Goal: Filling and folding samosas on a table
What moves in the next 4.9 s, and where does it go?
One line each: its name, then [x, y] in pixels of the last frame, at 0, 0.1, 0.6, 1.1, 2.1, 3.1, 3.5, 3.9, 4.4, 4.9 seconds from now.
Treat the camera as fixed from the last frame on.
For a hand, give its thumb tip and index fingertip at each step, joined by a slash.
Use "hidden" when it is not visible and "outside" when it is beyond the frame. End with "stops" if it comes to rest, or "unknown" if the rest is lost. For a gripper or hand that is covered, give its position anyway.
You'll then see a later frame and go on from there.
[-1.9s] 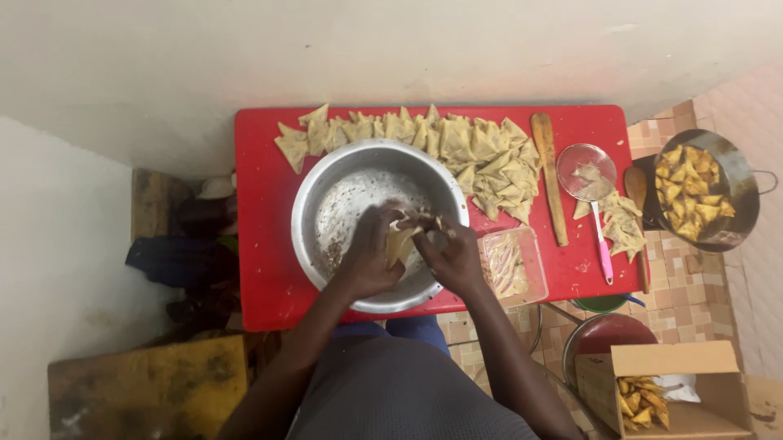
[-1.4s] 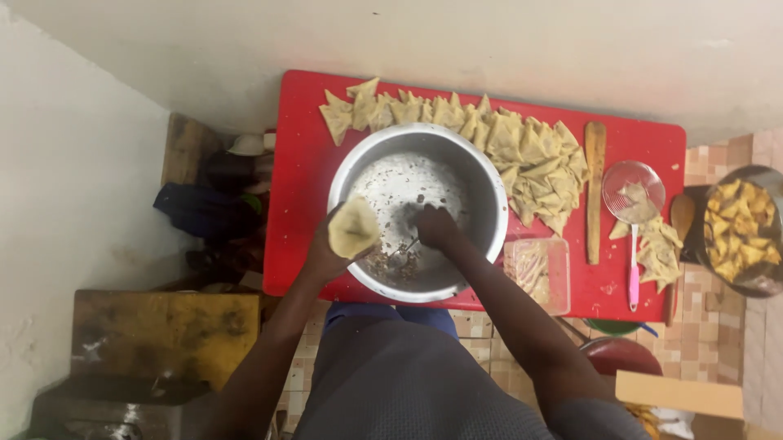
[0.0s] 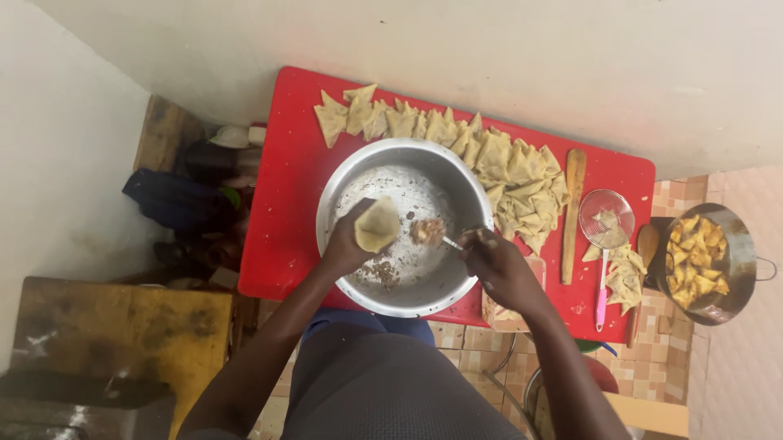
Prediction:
small samosa pastry cone: [377, 226] [389, 230] [395, 248] [403, 247] [423, 255] [432, 253] [437, 263] [465, 253] [451, 240] [457, 249]
left hand: [390, 248]/[376, 200] [399, 249]/[397, 205] [397, 277]/[395, 226] [414, 272]/[411, 241] [438, 282]/[448, 266] [451, 277]/[456, 271] [449, 293]/[461, 274] [469, 258]/[476, 245] [454, 243]/[452, 228] [463, 257]/[465, 237]
right hand: [461, 255]/[457, 251] [457, 250]/[457, 244] [421, 251]/[419, 248] [418, 229]/[425, 231] [444, 259]/[485, 231] [456, 264]/[469, 250] [446, 279]/[447, 268] [472, 268]/[488, 258] [480, 327]/[499, 309] [482, 298]/[505, 300]

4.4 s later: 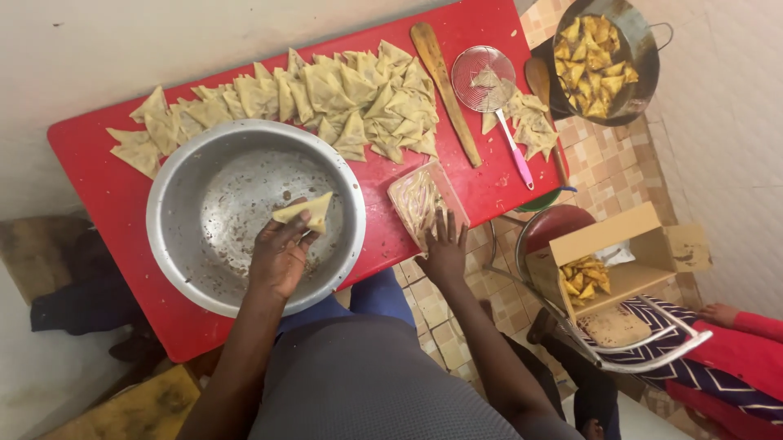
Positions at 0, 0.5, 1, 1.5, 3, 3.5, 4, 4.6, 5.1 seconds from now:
small samosa pastry cone: [306, 214] [305, 223] [317, 260] [268, 256] hidden hidden hidden hidden hidden
large samosa pastry wrapper: hidden hidden hidden hidden hidden hidden [374, 213] [328, 227] [291, 235]
left hand: [307, 216]/[304, 199] [314, 228]/[308, 207] [333, 269]/[321, 234] [290, 256]/[276, 226] [408, 80]/[401, 66] [332, 181]/[327, 174] [352, 246]/[357, 216] [308, 248]/[283, 196] [305, 255]/[306, 226]
right hand: [417, 258]/[426, 230] [405, 230]/[427, 219] [318, 301]/[316, 255] [246, 312]/[232, 250] [420, 232]/[419, 218] [358, 224]/[365, 210] [404, 205]/[403, 172] [338, 215]/[350, 190] [302, 204]/[293, 202]

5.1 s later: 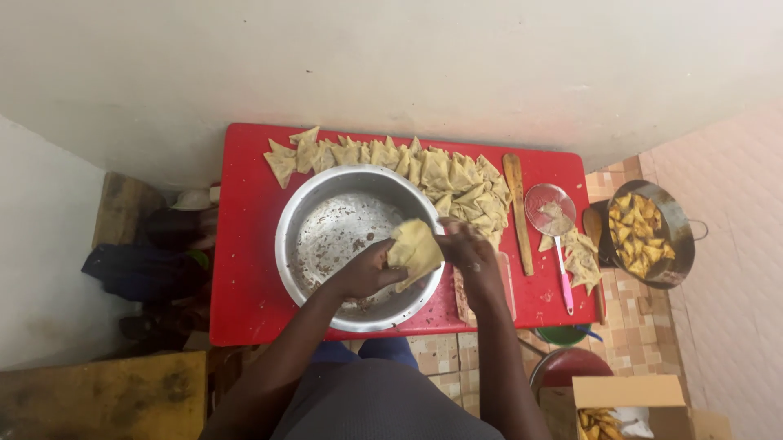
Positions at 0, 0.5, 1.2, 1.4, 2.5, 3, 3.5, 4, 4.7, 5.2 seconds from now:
large samosa pastry wrapper: [415, 251] [412, 242] [400, 231] [397, 232] [392, 236] [386, 258] [397, 228] [403, 245] [367, 260] [316, 242]
left hand: [411, 273]/[418, 252] [386, 253]/[385, 212] [382, 232]/[386, 231] [380, 236]/[374, 231] [380, 247]/[397, 195] [396, 261]/[392, 242] [387, 223]/[380, 213] [406, 259]/[402, 225] [368, 285]/[377, 237] [310, 268]/[310, 219]
right hand: [451, 226]/[435, 225] [420, 234]/[429, 218] [414, 230]/[430, 212] [421, 227]/[433, 211] [413, 207]/[411, 191] [424, 225]/[429, 203] [423, 227]/[433, 208] [415, 201]/[417, 182] [389, 218]/[394, 205] [366, 286]/[364, 276]

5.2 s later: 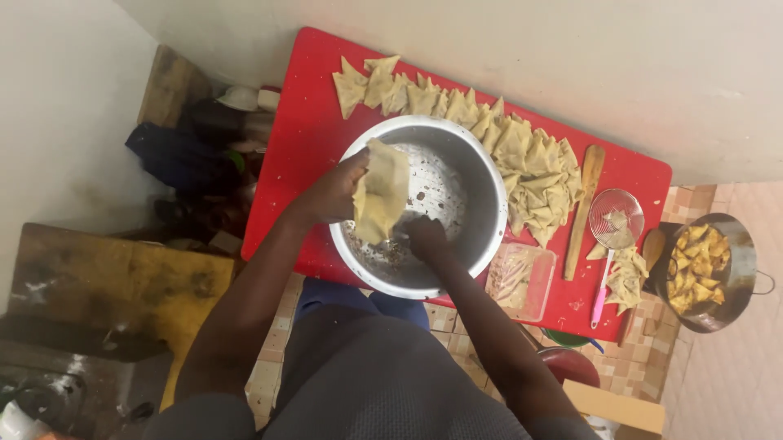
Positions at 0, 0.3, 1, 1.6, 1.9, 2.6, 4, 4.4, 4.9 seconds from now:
metal spoon: [399, 238] [404, 222] [410, 244] [416, 263] [424, 264] [454, 185] [431, 232] hidden hidden
large samosa pastry wrapper: [380, 192] [356, 178] [356, 157] [371, 154] [381, 177] [413, 209] [403, 211] [405, 196] [422, 202]
left hand: [366, 217]/[381, 165] [364, 212]/[363, 163] [369, 178]/[359, 136] [380, 177]/[373, 135] [387, 204]/[381, 165] [416, 236]/[417, 195] [392, 245]/[391, 205] [413, 239]/[399, 193] [427, 234]/[418, 198]
right hand: [406, 242]/[406, 231] [418, 232]/[416, 219] [410, 218]/[405, 211] [429, 268]/[425, 259] [456, 265]/[454, 268] [467, 218]/[461, 213] [427, 224]/[429, 225] [400, 220]/[419, 200] [418, 223]/[438, 214]

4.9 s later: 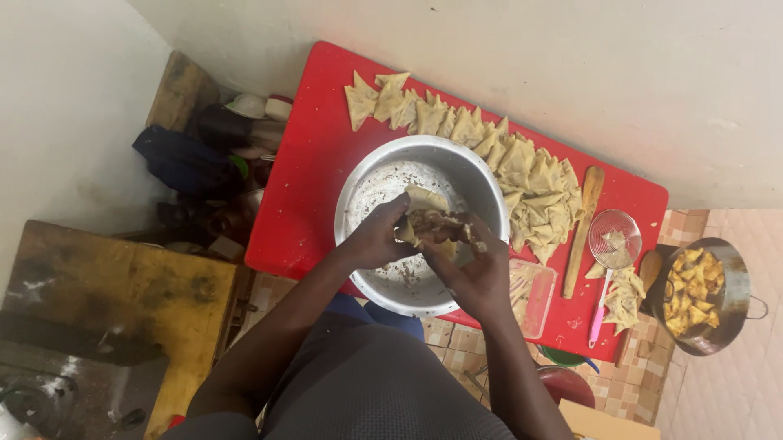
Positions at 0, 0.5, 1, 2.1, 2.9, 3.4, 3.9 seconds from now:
large samosa pastry wrapper: [427, 220] [433, 250] [428, 247] [482, 250] [445, 197] [426, 214] [426, 214]
left hand: [428, 251]/[421, 215] [425, 294]/[432, 208] [422, 284]/[434, 238] [457, 272]/[478, 211] [445, 193]/[438, 178] [412, 195]/[410, 188] [398, 242]/[419, 184]
right hand: [421, 239]/[441, 231] [438, 226]/[461, 201] [437, 241]/[458, 214] [463, 266]/[511, 212] [524, 292]/[562, 271] [525, 326]/[541, 307] [455, 265]/[468, 223]

